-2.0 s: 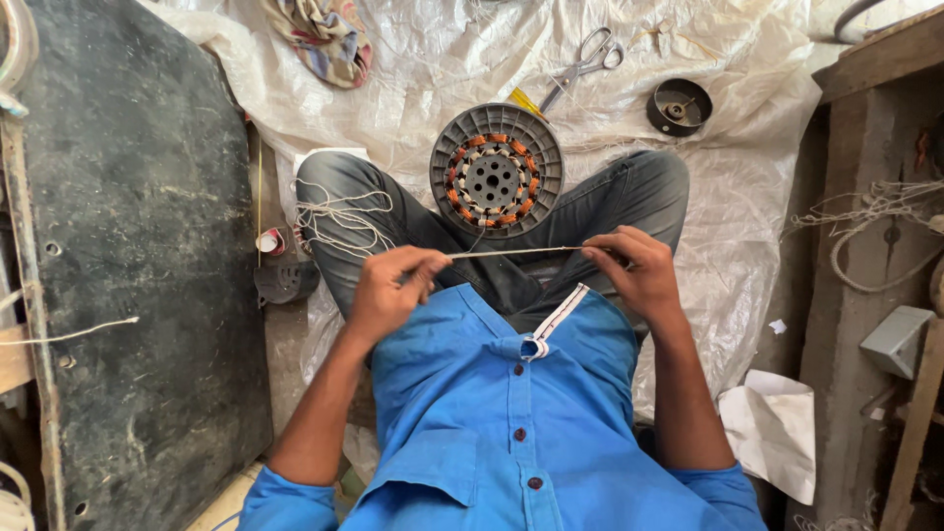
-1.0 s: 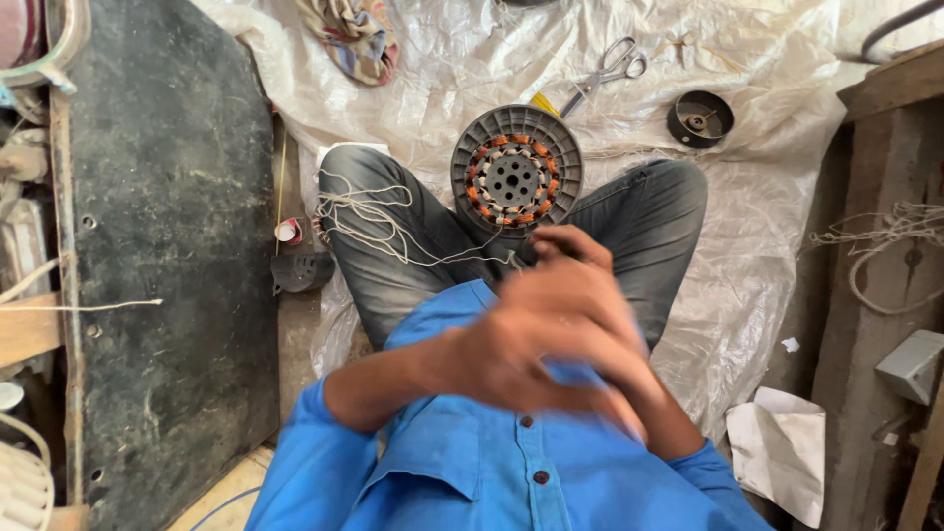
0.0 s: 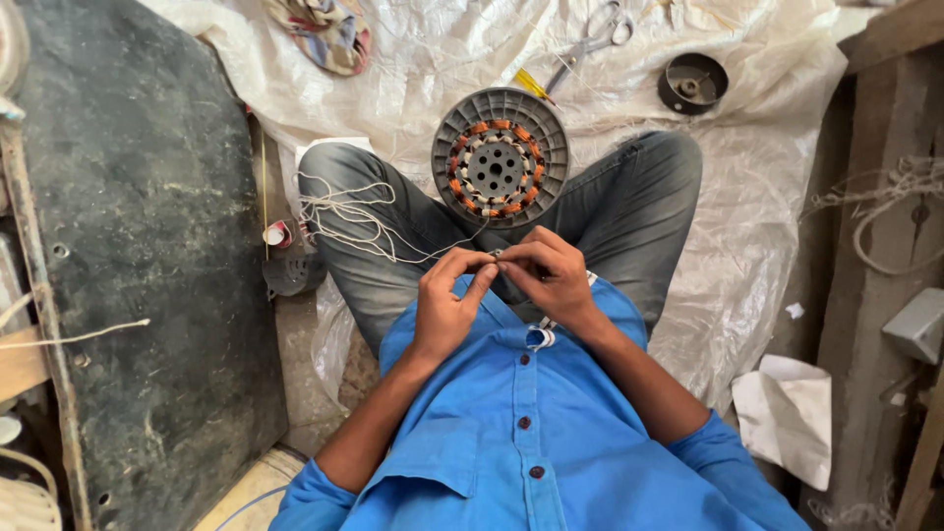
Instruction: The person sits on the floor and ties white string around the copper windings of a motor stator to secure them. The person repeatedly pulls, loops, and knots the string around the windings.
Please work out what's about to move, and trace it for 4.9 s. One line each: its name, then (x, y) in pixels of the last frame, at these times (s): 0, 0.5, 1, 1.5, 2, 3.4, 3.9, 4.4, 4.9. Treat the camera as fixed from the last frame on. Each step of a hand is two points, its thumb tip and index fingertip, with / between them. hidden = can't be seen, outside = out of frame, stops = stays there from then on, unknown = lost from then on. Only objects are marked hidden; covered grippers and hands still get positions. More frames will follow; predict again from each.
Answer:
long white string: (378, 227) (368, 235) (361, 234) (361, 234) (354, 232) (486, 232) (500, 221) (500, 215) (492, 218)
left hand: (495, 269)/(491, 260) (482, 243)/(478, 238) (480, 243)/(456, 228) (467, 244)/(462, 235) (479, 234)/(480, 220) (495, 261)/(505, 265) (469, 252)/(474, 254) (473, 260)/(476, 255) (484, 260)/(484, 252)
right hand: (504, 267)/(506, 255) (512, 233)/(512, 224) (502, 199)/(500, 191) (496, 196)/(497, 188) (490, 200)/(492, 188) (604, 228)/(608, 203) (781, 172)/(809, 163) (746, 165)/(728, 167) (542, 251)/(534, 237)

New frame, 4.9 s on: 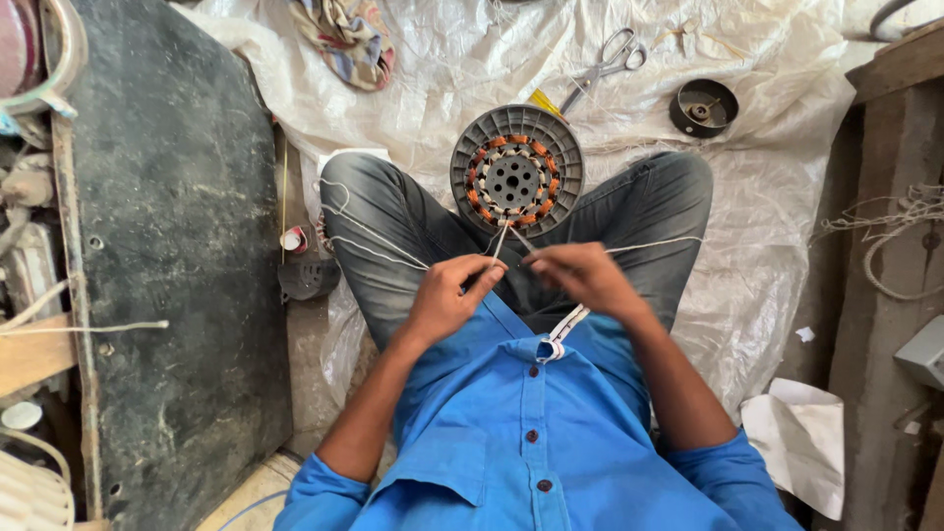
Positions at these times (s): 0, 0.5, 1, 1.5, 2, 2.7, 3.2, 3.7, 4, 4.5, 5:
long white string: (506, 230) (516, 236) (529, 223) (508, 233) (533, 228) (536, 233) (576, 226) (575, 230) (581, 229) stops
left hand: (498, 270)/(498, 262) (488, 271)/(484, 264) (477, 271)/(474, 262) (486, 276)/(491, 272) (493, 284)/(499, 279) (483, 247)/(497, 234) (501, 217)/(513, 204) (486, 219)/(485, 197) (487, 235)/(486, 221) (486, 244)/(484, 231) (488, 252)/(499, 231)
right hand: (553, 265)/(545, 251) (672, 209)/(695, 178) (780, 184)/(768, 176) (584, 265)/(575, 257) (578, 243)/(590, 212) (579, 226)/(583, 207) (506, 251)/(508, 237) (509, 244)/(513, 235) (501, 226)/(504, 218) (503, 211)/(508, 203) (495, 205)/(502, 197)

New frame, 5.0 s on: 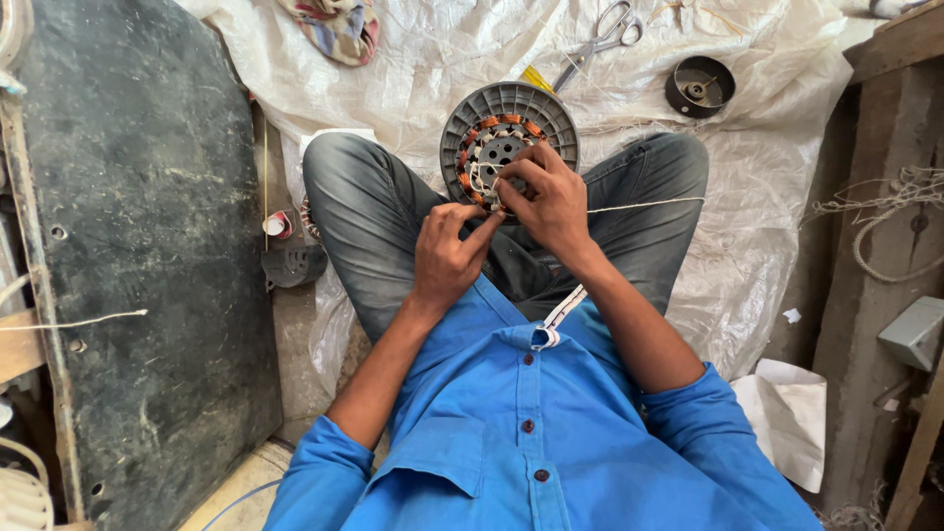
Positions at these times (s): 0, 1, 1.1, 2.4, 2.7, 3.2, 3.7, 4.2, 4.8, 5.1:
long white string: (590, 211) (530, 217) (537, 221) (564, 250) (557, 249) (531, 280) (566, 245) (551, 241) (507, 215) (501, 242)
left hand: (489, 232)/(501, 210) (499, 229)/(497, 201) (500, 226)/(497, 202) (489, 221)/(489, 203) (485, 218)/(487, 203) (506, 287)/(512, 277) (506, 287)/(502, 280) (512, 279)/(502, 252) (369, 227)/(333, 199) (493, 260)/(484, 218)
right hand: (498, 183)/(506, 174) (538, 187)/(551, 168) (553, 188)/(572, 169) (492, 272)/(481, 254) (481, 274)/(471, 255) (545, 289)/(549, 282) (655, 194)/(659, 165) (518, 308)/(506, 232) (699, 196)/(673, 165) (516, 298)/(504, 215)

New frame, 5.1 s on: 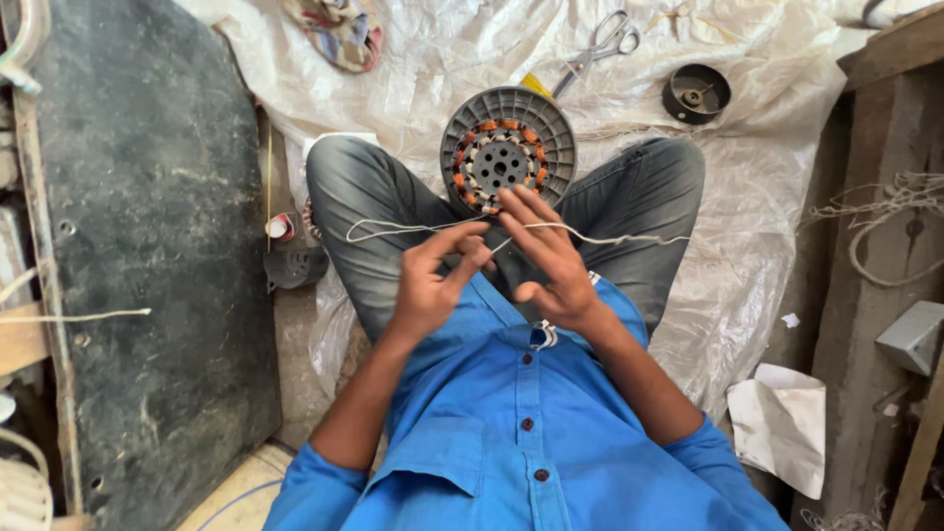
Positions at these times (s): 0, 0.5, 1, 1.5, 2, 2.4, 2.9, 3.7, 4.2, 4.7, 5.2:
long white string: (501, 245) (509, 242) (437, 225) (481, 240) (429, 232) (439, 260) (429, 243) (430, 244) (433, 249) (409, 237) (397, 238)
left hand: (494, 262)/(485, 221) (436, 268)/(444, 270) (519, 274)/(507, 217) (407, 232)/(408, 225) (521, 272)/(530, 267) (414, 273)/(413, 267) (542, 270)/(551, 273) (555, 291)/(558, 262) (424, 265)/(418, 239) (518, 278)/(528, 259) (485, 242)/(480, 237)
right hand: (516, 299)/(505, 218) (636, 218)/(620, 181) (599, 250)/(551, 209) (754, 192)/(700, 174) (616, 228)/(562, 206) (820, 187)/(782, 172) (625, 239)/(576, 207) (595, 250)/(547, 224) (738, 200)/(713, 197) (519, 314)/(529, 314) (530, 257)/(531, 236)

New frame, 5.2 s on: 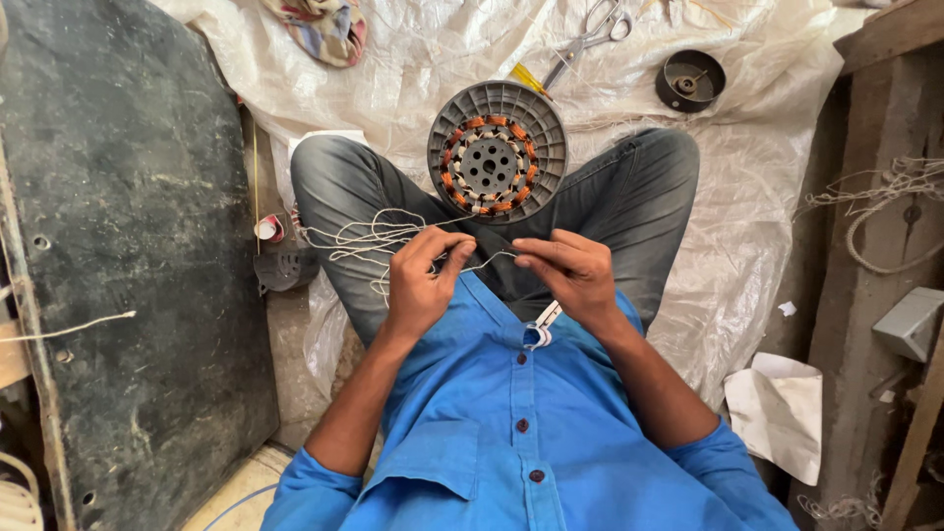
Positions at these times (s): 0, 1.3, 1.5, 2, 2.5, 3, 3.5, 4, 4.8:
long white string: (383, 243) (385, 242) (385, 240) (376, 248) (398, 254) (425, 233) (426, 233) (448, 225) (469, 218)
left hand: (474, 245)/(469, 239) (478, 244)/(477, 241) (480, 243)/(475, 235) (487, 236)/(480, 227) (499, 299)/(500, 298) (440, 250)/(468, 264) (488, 260)/(497, 254) stops
right hand: (520, 257)/(521, 236) (516, 189)/(521, 183) (512, 183)/(517, 179) (499, 197)/(508, 175) (514, 287)/(497, 269) (828, 179)/(794, 178) (541, 250)/(542, 234) (607, 209)/(619, 174) (547, 252)/(549, 235)

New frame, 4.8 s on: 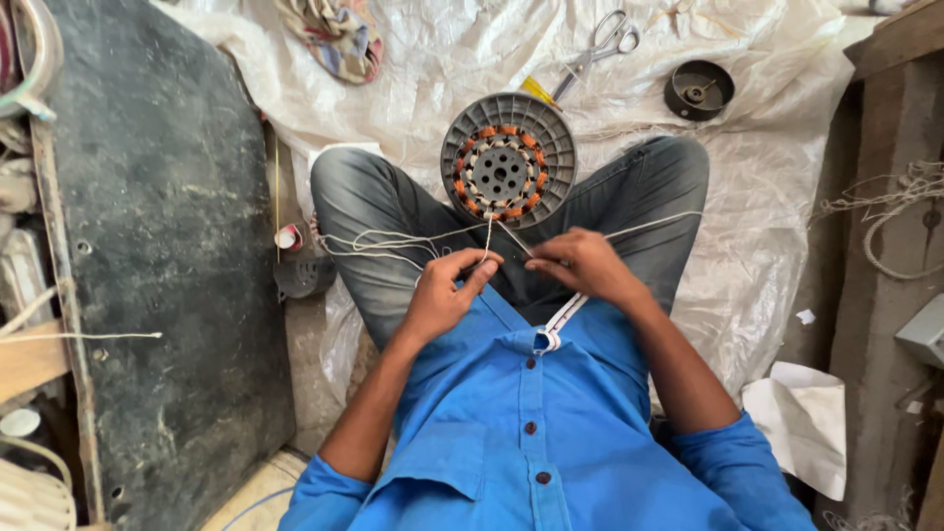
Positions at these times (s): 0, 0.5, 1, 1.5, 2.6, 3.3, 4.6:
long white string: (472, 227) (492, 231) (515, 215) (501, 226) (502, 209) (488, 195) (505, 223)
left hand: (491, 266)/(494, 260) (486, 266)/(489, 258) (478, 263)/(481, 255) (481, 267)/(482, 258) (495, 157)/(497, 133) (481, 222)/(478, 210) (490, 233)/(485, 212)
right hand: (549, 260)/(551, 243) (636, 206)/(651, 173) (795, 144)/(796, 142) (621, 235)/(613, 222) (498, 247)/(502, 238) (495, 205)/(498, 198) (546, 197)/(571, 173)

